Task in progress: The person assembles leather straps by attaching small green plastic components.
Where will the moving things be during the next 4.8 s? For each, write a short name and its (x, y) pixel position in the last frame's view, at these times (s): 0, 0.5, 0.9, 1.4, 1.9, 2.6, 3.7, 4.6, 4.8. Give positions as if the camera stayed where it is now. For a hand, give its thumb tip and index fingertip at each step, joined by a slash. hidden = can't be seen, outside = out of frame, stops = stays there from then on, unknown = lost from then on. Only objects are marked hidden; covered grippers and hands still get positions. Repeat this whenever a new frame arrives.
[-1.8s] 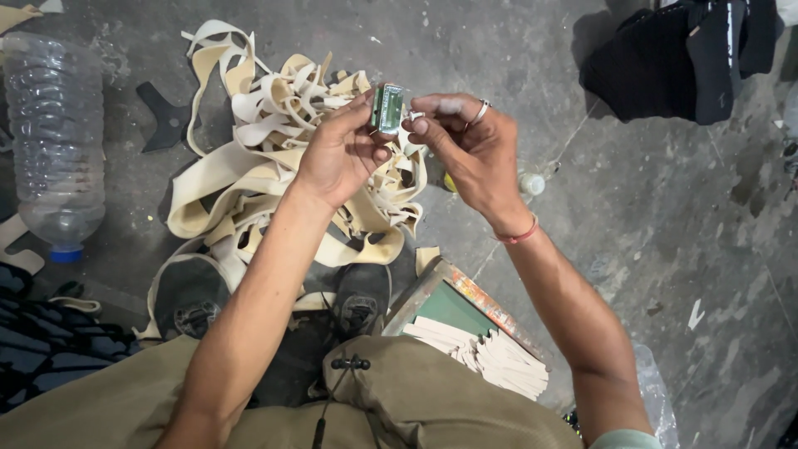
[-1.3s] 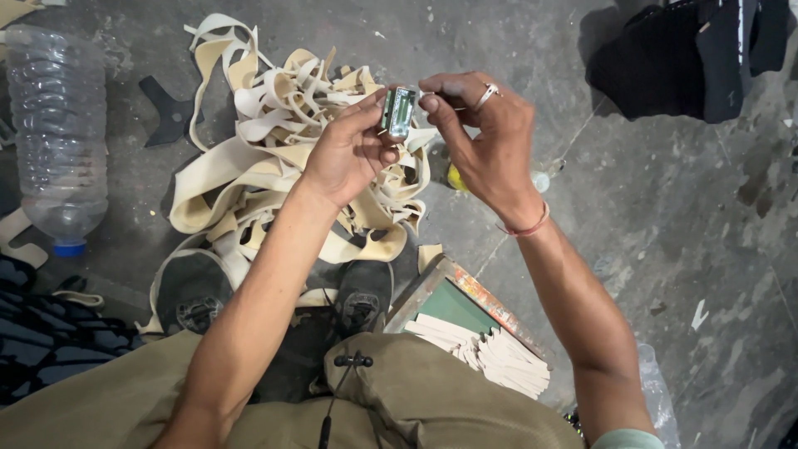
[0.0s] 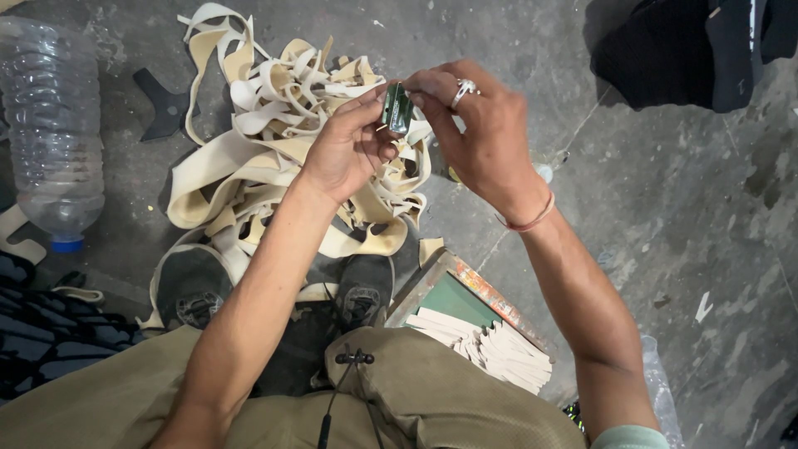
right hand: (421, 99)/(412, 80) (415, 100)/(410, 85) (414, 102)/(407, 87) (418, 104)/(407, 90) (412, 104)/(407, 91) (409, 108)/(404, 96) (412, 107)/(403, 94) (404, 110)/(398, 96) (404, 111)/(398, 97)

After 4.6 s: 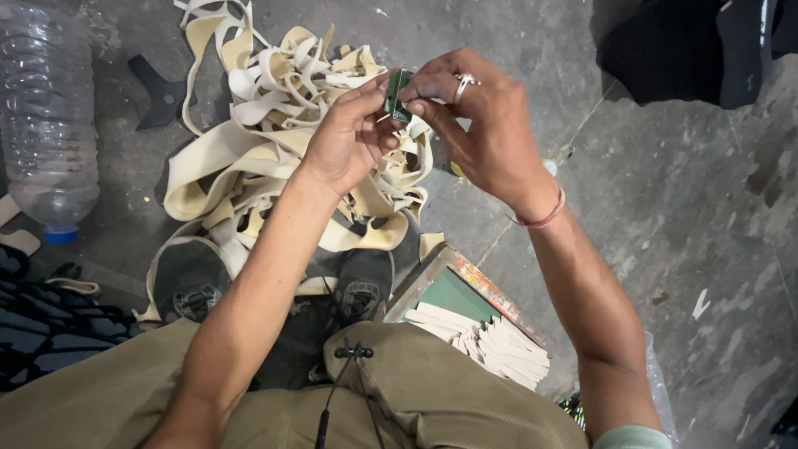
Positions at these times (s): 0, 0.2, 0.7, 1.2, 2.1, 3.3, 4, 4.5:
small green component: (398, 96) (396, 95) (394, 96) (398, 96) (398, 95) (384, 87) (377, 70) (377, 82)
left hand: (377, 92)/(397, 74) (377, 91)/(397, 73) (377, 91)/(398, 75) (376, 90)/(395, 74) (378, 89)/(401, 74) (363, 82)/(391, 86) (355, 66)/(378, 58) (362, 81)/(380, 84)
right hand: (411, 104)/(406, 89) (412, 105)/(405, 90) (411, 106)/(404, 93) (413, 98)/(410, 87) (416, 103)/(415, 85) (428, 114)/(430, 110) (455, 144)/(471, 150) (451, 183)/(452, 176)

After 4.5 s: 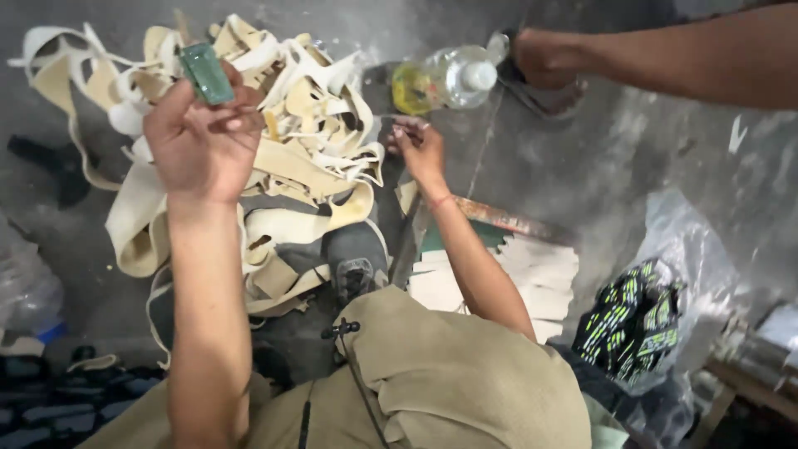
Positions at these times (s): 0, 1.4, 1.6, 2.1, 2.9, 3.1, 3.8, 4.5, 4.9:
small green component: (207, 74) (235, 102) (233, 105) (235, 87) (257, 68) (265, 71) (271, 77) stops
clear bottle of yellow oil: (443, 81) (457, 118) (478, 145) (331, 134) (232, 126) (238, 119) (265, 108) (278, 103) (285, 101)
left hand: (187, 82)/(213, 74) (218, 116)/(240, 105) (220, 115)/(243, 108) (207, 98)/(222, 83) (229, 78)/(246, 42) (239, 80)/(254, 45) (246, 84)/(265, 53) (252, 79)/(270, 68) (250, 81)/(269, 59)
right hand: (399, 127)/(398, 118) (408, 126)/(445, 123) (410, 149)/(458, 116) (352, 144)/(394, 50) (346, 125)/(317, 25) (350, 119)/(321, 25) (366, 120)/(327, 22) (354, 124)/(331, 28) (363, 120)/(331, 26)

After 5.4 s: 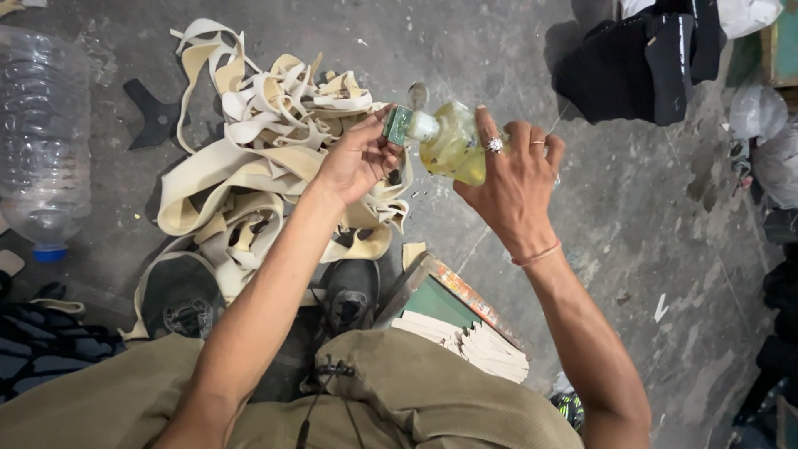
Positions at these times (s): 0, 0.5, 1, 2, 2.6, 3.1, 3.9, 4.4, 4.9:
small green component: (397, 125) (401, 126) (392, 134) (396, 141) (398, 139) (397, 143) (395, 149) (391, 141) (391, 140)
clear bottle of yellow oil: (453, 142) (445, 144) (495, 179) (518, 190) stops
left hand: (384, 122)/(397, 108) (384, 122)/(398, 107) (378, 131)/(390, 115) (380, 138)/(395, 122) (383, 139)/(399, 120) (382, 137)/(400, 122) (383, 141)/(400, 124) (379, 136)/(395, 121) (379, 135)/(395, 118)
right hand: (464, 176)/(481, 111) (433, 184)/(471, 121) (483, 177)/(504, 181) (397, 206)/(406, 150) (394, 199)/(399, 144) (397, 185)/(407, 134) (400, 184)/(412, 130) (389, 209)/(398, 158) (390, 205)/(397, 154)

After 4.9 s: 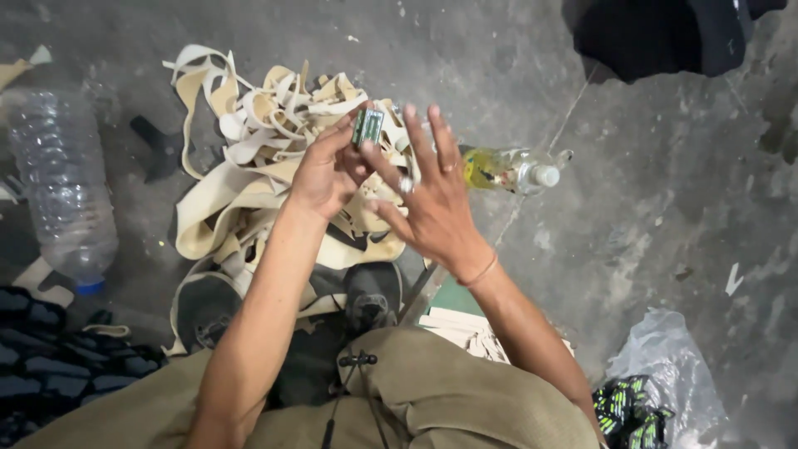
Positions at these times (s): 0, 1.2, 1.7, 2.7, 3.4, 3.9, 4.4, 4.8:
right hand: (365, 201)/(362, 147) (375, 194)/(371, 144) (365, 170)/(366, 111) (364, 191)/(362, 137) (372, 187)/(369, 134) (371, 159)/(372, 101) (361, 187)/(357, 134) (355, 190)/(353, 133)

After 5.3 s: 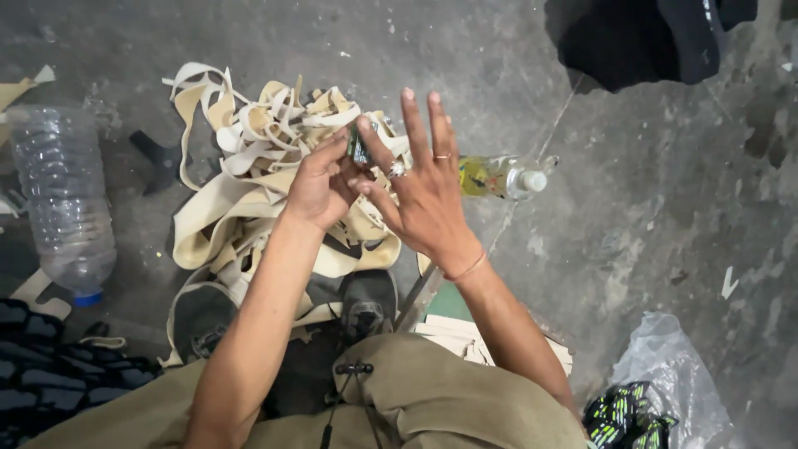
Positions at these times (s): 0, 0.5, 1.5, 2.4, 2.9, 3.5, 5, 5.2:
right hand: (357, 184)/(358, 127) (365, 198)/(365, 143) (359, 184)/(360, 128) (366, 177)/(361, 125) (361, 186)/(350, 140) (364, 196)/(354, 150) (358, 199)/(353, 148) (346, 195)/(342, 142)

